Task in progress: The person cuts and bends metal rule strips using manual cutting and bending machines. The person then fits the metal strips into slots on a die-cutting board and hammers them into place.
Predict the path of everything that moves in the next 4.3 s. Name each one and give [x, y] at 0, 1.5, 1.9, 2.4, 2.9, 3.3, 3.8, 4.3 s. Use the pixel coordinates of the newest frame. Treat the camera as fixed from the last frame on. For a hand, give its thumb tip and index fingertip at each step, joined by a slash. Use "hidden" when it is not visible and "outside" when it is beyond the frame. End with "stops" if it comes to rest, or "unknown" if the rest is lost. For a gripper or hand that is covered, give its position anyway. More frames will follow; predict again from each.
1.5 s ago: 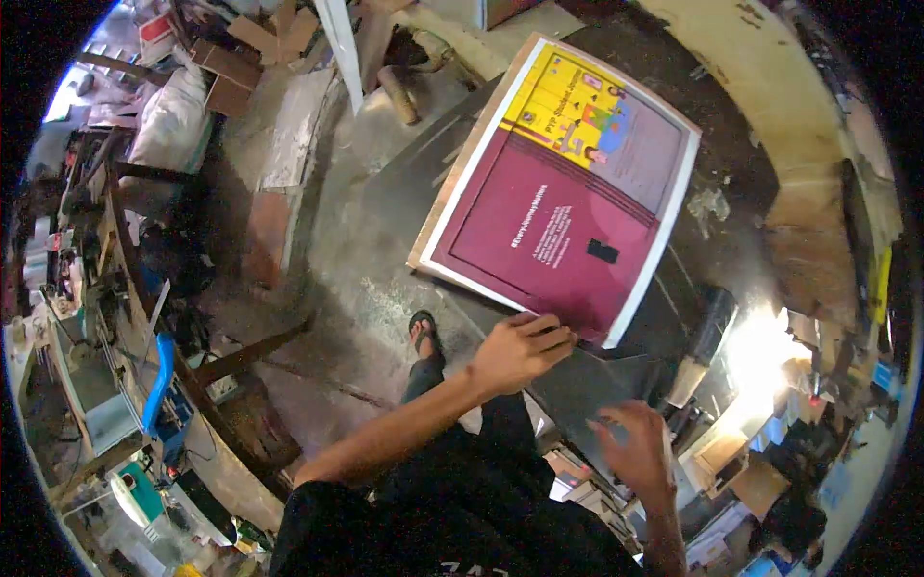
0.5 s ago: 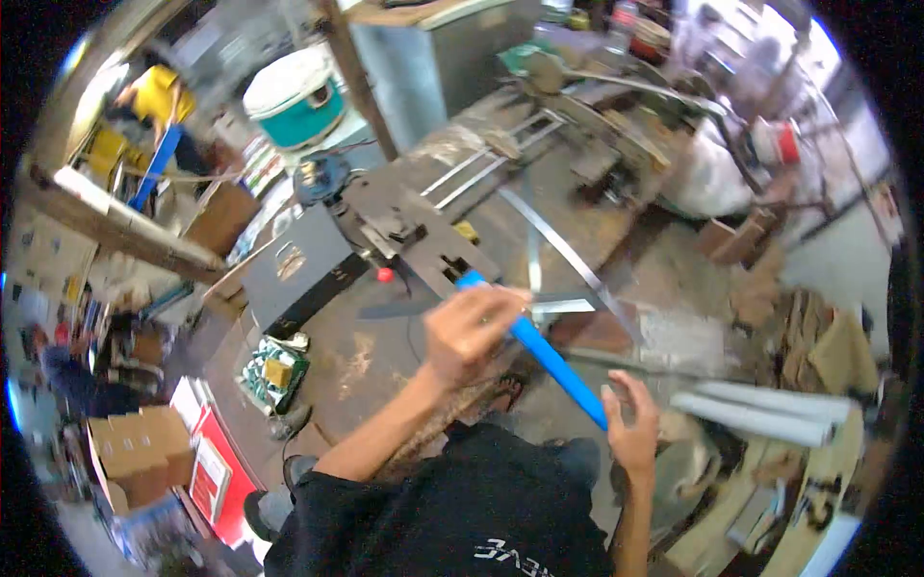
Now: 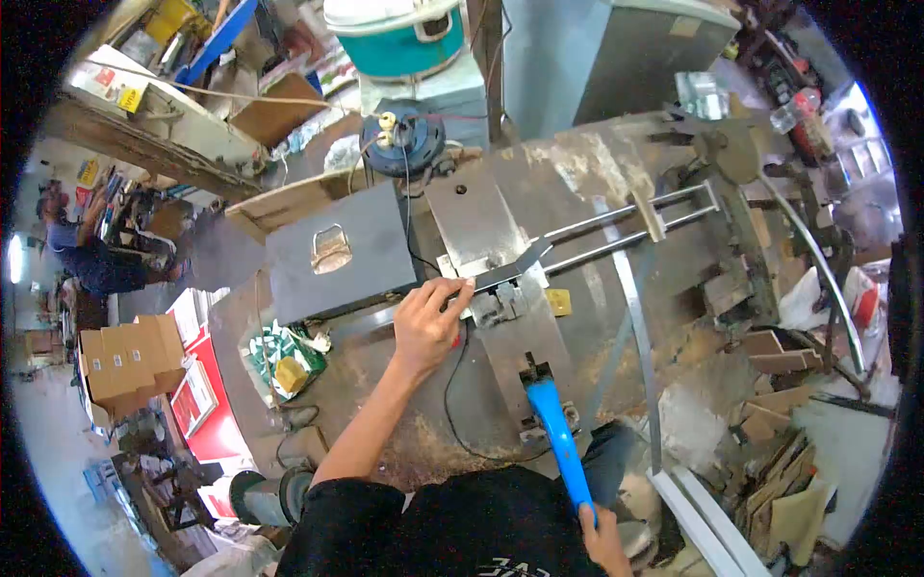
bent steel rule strip: [450, 293] [464, 280] [458, 278] [448, 264] [499, 293] outside outside outside
blue bending machine lever: [563, 444] [571, 466] [568, 474] [557, 466] [547, 449] [587, 560] stops
left hand: [451, 307]/[472, 283] [461, 299]/[476, 270] [459, 290]/[473, 270] [463, 264]/[471, 258] [504, 313]/[531, 299] outside outside outside
right hand: [582, 509]/[580, 509] [588, 503]/[585, 523] [580, 525]/[592, 515] [570, 520]/[587, 508] [568, 502]/[576, 497] outside outside outside

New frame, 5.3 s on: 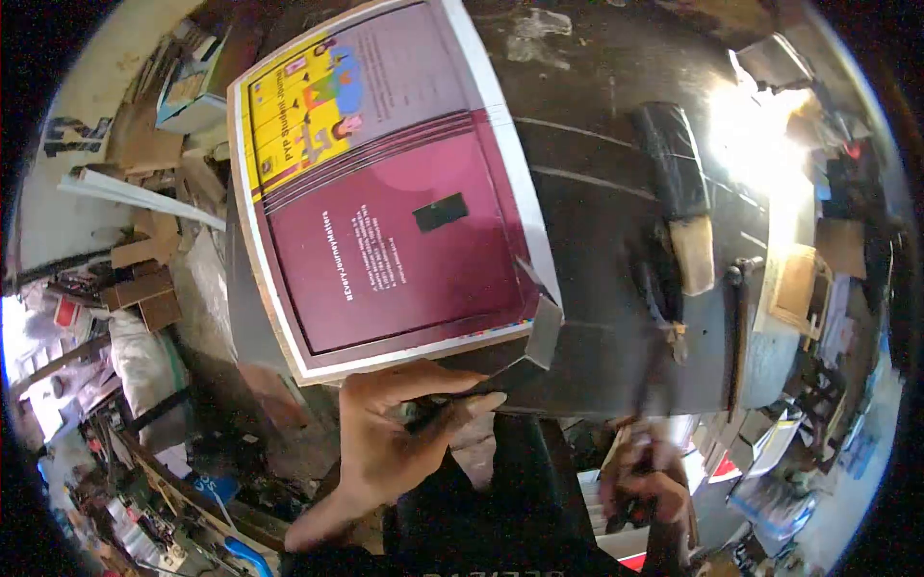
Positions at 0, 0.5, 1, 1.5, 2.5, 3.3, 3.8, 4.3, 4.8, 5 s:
bent steel rule strip: [459, 392] [478, 429] [477, 431] [450, 346] [449, 339] [452, 336] [453, 340] stops
red and black handled pincers: [647, 426] [582, 453] [575, 446] [673, 388] [709, 365] [708, 365] [689, 356] stops
left hand: [476, 404]/[476, 379] [490, 438]/[495, 419] [486, 444]/[490, 421] [443, 373]/[473, 338] [448, 369]/[473, 331] [447, 365]/[476, 331] [444, 372]/[472, 333] [457, 377]/[475, 333] stops
right hand: [639, 464]/[623, 431] [579, 494]/[569, 425] [565, 491]/[570, 445] [650, 437]/[652, 400] [703, 389]/[705, 362] [705, 396]/[710, 366] [611, 333]/[614, 298] [567, 330]/[546, 287] [562, 312]/[548, 286] [560, 329]/[547, 289]

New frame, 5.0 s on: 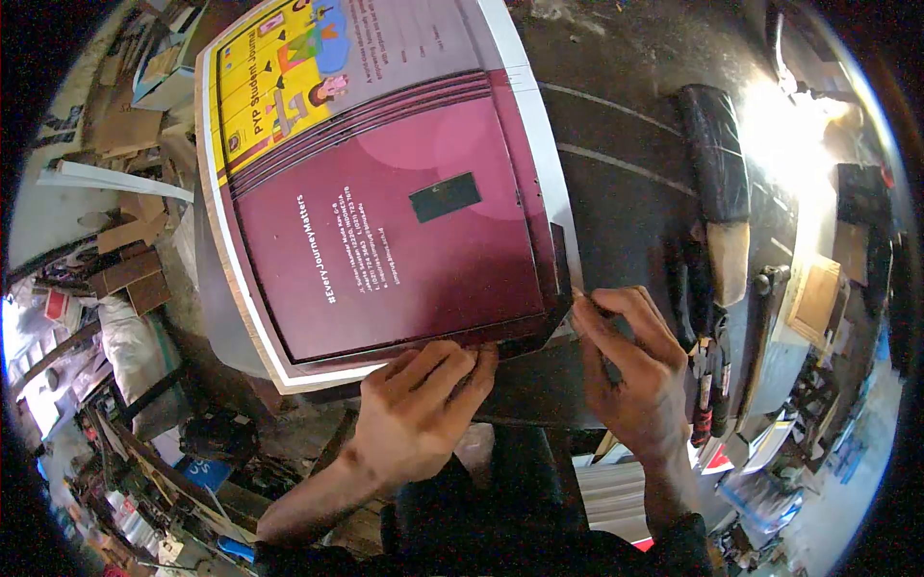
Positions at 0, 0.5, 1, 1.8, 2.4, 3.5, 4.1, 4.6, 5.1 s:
bent steel rule strip: [465, 359] [430, 513] outside outside [446, 441] [489, 372] [491, 378] outside outside
red and black handled pincers: [712, 372] [715, 378] outside outside [694, 409] [682, 411] [682, 411] hidden hidden
left hand: [465, 401]/[486, 354] [469, 526]/[510, 506] outside outside [459, 442]/[487, 426] [483, 414]/[495, 358] [495, 410]/[500, 362] outside outside
right hand: [586, 347]/[575, 301] [709, 402]/[722, 388] outside outside [678, 428]/[686, 415] [582, 298]/[566, 213] [583, 303]/[572, 216] outside outside

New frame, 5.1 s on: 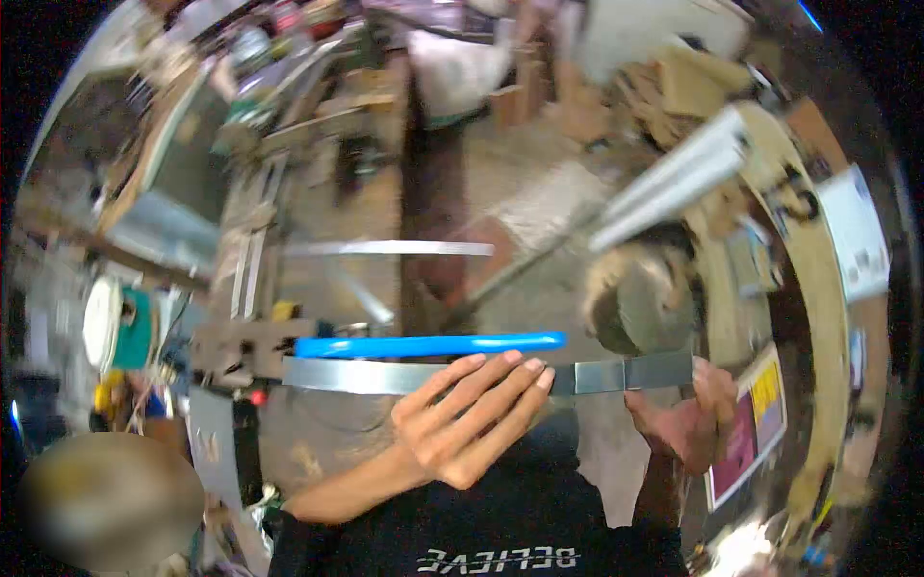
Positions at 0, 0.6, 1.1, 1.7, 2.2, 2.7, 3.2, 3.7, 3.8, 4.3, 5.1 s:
bent steel rule strip: [498, 378] [207, 380] [221, 374] [220, 372] [218, 372] [220, 373] [219, 373] [208, 371] [189, 366] [294, 261] [727, 480]
blue bending machine lever: [430, 345] [403, 346] [430, 343] [488, 343] [497, 349] [511, 351] [535, 349] [513, 356] [503, 357] [747, 470] [747, 470]
left hand: [519, 398]/[537, 377] [215, 383]/[207, 367] [229, 380]/[219, 363] [227, 378]/[218, 363] [220, 370]/[217, 361] [222, 373]/[221, 364] [220, 372]/[219, 363] [211, 370]/[209, 360] [197, 363]/[193, 351] [313, 272]/[328, 242] [719, 489]/[726, 494]
right hand: [630, 384]/[693, 375] [401, 364]/[419, 355] [337, 357]/[373, 354] [382, 364]/[413, 356] [399, 363]/[424, 346] [391, 367]/[425, 354] [431, 374]/[444, 356] [373, 365]/[404, 355] [390, 363]/[416, 345] outside/[386, 485] [718, 529]/[723, 523]

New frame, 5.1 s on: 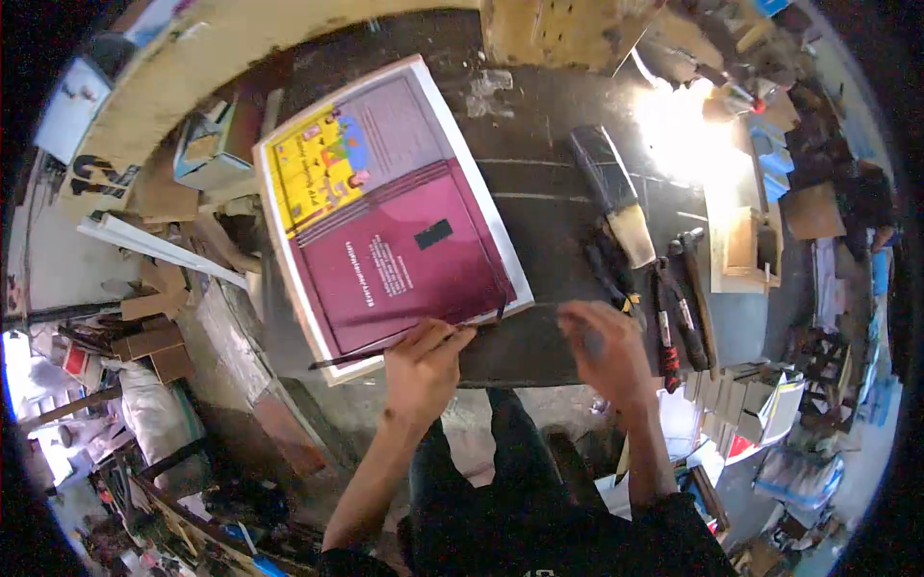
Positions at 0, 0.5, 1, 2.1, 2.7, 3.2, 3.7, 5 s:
bent steel rule strip: [430, 338] [465, 313] [501, 351] [491, 378] [450, 317] [451, 315] [459, 318] [496, 374]
red and black handled pincers: [676, 320] [672, 315] [596, 402] [578, 417] [671, 335] [645, 324] [673, 345] [584, 414]
left hand: [451, 355]/[471, 333] [476, 328]/[492, 309] [516, 359]/[515, 337] [501, 382]/[509, 361] [459, 334]/[479, 310] [457, 333]/[475, 306] [464, 337]/[480, 312] [504, 376]/[512, 359]
right hand: [572, 330]/[565, 310] [667, 329]/[679, 319] [585, 428]/[574, 404] [577, 438]/[556, 411] [679, 361]/[672, 339] [658, 299]/[662, 274] [660, 378]/[672, 362] [580, 438]/[576, 415]

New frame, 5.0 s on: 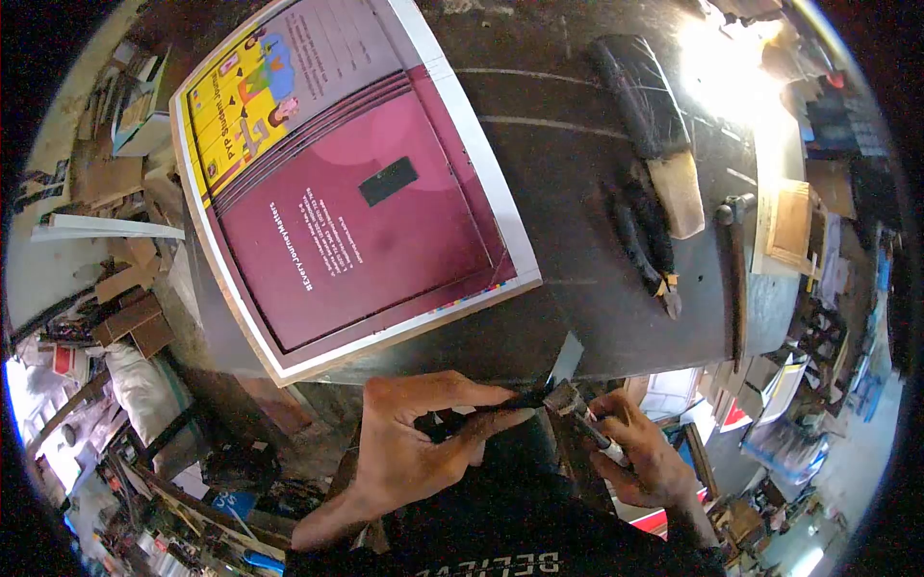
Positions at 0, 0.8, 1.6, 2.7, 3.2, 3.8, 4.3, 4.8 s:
bent steel rule strip: [484, 408] [419, 321] [419, 310] [416, 310] [416, 313] [405, 322] stops
red and black handled pincers: [598, 433] [686, 354] [685, 342] hidden hidden hidden hidden hidden
black-wrapped mallet with cream tip: [654, 130] [654, 130] [650, 119] [622, 303] [627, 460] [489, 466] [637, 177] [584, 179]
left hand: [495, 407]/[508, 389] [427, 341]/[448, 310] [431, 343]/[456, 299] [438, 342]/[451, 297] [437, 333]/[451, 304] [330, 369]/[342, 347] [275, 398]/[245, 373] [286, 397]/[282, 378]
right hand: [589, 464]/[587, 437] [674, 367]/[688, 346] [628, 133]/[675, 96] [606, 390]/[605, 269] [551, 476]/[582, 337] [441, 541]/[470, 424] [589, 173]/[663, 139] [386, 189]/[364, 156]

